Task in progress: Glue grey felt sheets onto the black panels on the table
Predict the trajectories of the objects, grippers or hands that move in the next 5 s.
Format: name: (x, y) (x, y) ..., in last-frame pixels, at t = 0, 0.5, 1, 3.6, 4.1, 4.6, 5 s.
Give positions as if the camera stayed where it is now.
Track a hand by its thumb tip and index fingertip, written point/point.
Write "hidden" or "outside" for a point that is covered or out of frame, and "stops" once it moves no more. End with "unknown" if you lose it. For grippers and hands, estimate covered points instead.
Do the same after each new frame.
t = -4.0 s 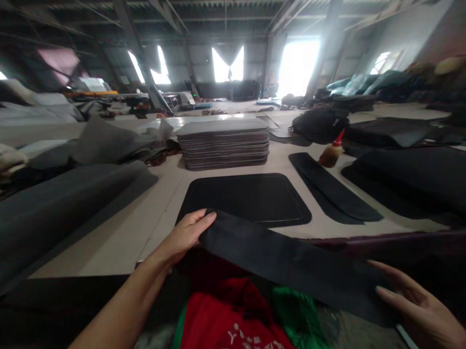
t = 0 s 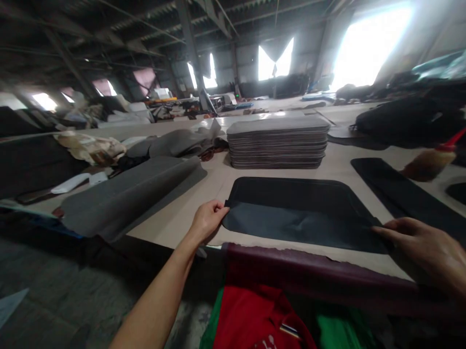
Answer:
long black strip: (299, 226) (299, 227) (296, 225) (290, 234) stops
glue bottle with red nozzle: (430, 163) (430, 163) (430, 163) hidden (294, 202) (250, 208) (243, 210)

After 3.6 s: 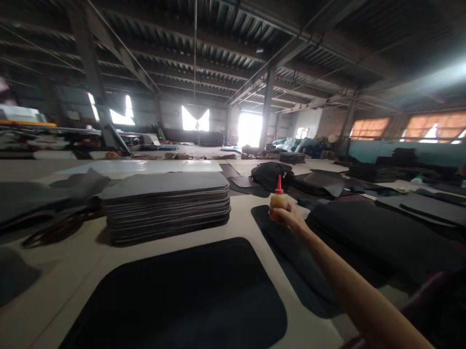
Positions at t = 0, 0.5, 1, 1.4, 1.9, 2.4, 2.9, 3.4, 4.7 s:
glue bottle with red nozzle: hidden (166, 341) outside outside outside outside outside outside outside

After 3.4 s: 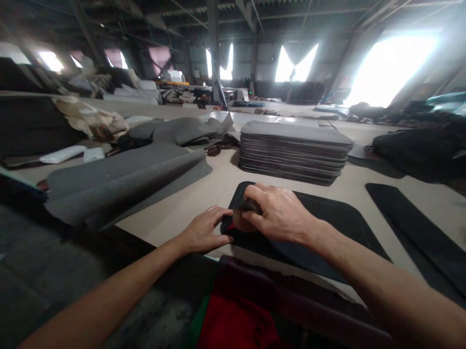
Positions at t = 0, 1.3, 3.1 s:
glue bottle with red nozzle: (245, 216) (249, 215) (371, 246)
right hand: (251, 211)/(251, 205) (251, 209)/(254, 204) (380, 238)/(376, 237)

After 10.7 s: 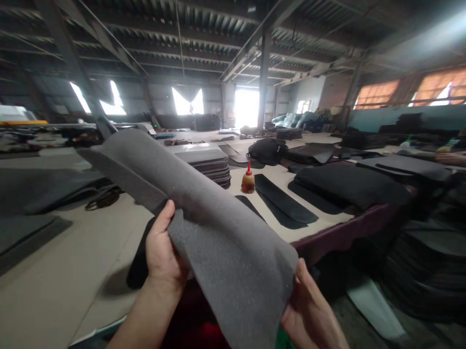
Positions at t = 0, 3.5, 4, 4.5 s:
grey felt sheet: (211, 233) (269, 200) (273, 200) (192, 177)
right hand: (288, 262)/(264, 259) (305, 240)/(292, 227) (301, 218)/(294, 216) (266, 165)/(265, 170)

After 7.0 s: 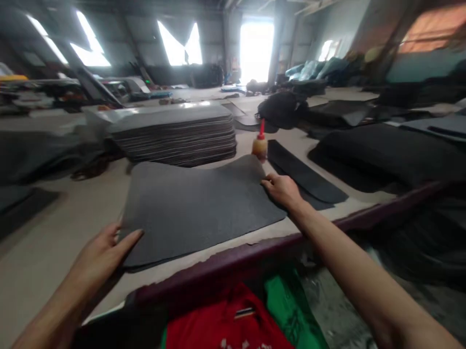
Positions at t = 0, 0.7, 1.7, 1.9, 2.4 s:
grey felt sheet: (200, 208) (218, 206) (216, 207) (216, 208) (216, 211)
left hand: (146, 230)/(139, 227) (133, 237)/(125, 251) (129, 244)/(123, 255) (129, 246)/(123, 256) (129, 246)/(124, 225)
right hand: (264, 182)/(266, 183) (265, 183)/(270, 184) (263, 183)/(270, 184) (263, 184)/(270, 185) (262, 181)/(272, 173)

